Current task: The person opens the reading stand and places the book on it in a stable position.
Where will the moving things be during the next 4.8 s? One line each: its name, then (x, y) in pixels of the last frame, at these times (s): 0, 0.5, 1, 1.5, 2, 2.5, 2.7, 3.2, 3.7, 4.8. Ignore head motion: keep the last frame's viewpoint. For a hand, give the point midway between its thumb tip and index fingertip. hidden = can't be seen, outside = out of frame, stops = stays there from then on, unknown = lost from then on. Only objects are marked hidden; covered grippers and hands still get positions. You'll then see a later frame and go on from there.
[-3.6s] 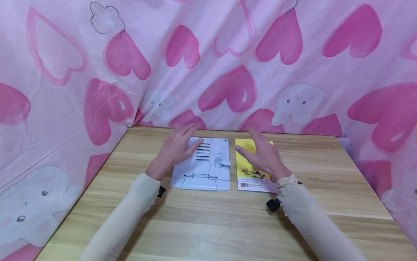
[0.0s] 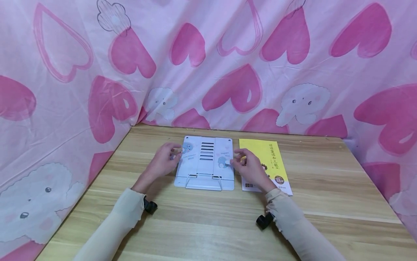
pale blue folding reading stand: (206, 162) (206, 162) (207, 152) (208, 150) (209, 150) (208, 150) (208, 149) (208, 150) (206, 153) (205, 158)
left hand: (181, 151) (181, 154) (179, 145) (181, 144) (185, 145) (183, 145) (183, 142) (189, 135) (196, 133) (203, 127)
right hand: (233, 158) (231, 161) (236, 153) (237, 154) (238, 154) (237, 157) (235, 158) (225, 170) (213, 178) (223, 176)

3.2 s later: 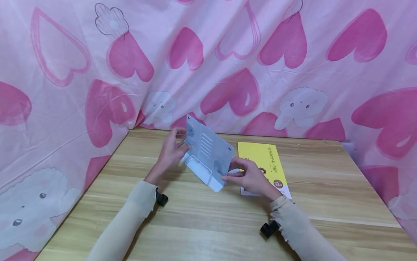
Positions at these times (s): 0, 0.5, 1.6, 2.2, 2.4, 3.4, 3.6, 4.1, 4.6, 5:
pale blue folding reading stand: (207, 154) (205, 157) (204, 162) (203, 162) (203, 162) (216, 164) stops
left hand: (188, 139) (194, 137) (202, 130) (203, 130) (204, 130) (225, 139) (224, 141) (212, 138) (210, 142) (210, 143)
right hand: (224, 174) (212, 182) (221, 180) (220, 182) (220, 181) (223, 175) (223, 174) (219, 168) (214, 178) (212, 179)

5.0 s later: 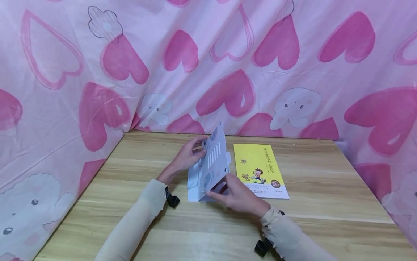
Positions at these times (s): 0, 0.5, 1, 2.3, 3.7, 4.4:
pale blue folding reading stand: (212, 164) (216, 161) (217, 158) (210, 155) (209, 143) (209, 143)
left hand: (206, 144) (205, 143) (197, 143) (181, 151) (185, 140) (236, 168)
right hand: (209, 180) (216, 179) (225, 177) (235, 163) (235, 153) (274, 162)

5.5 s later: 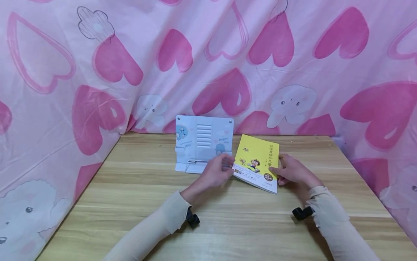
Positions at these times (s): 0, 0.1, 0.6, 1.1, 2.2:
yellow children's book: (257, 162) (257, 162) (260, 157) (260, 147) (220, 119)
left hand: (236, 167) (236, 166) (240, 174) (239, 167) (198, 138)
right hand: (274, 164) (275, 163) (274, 169) (276, 155) (244, 133)

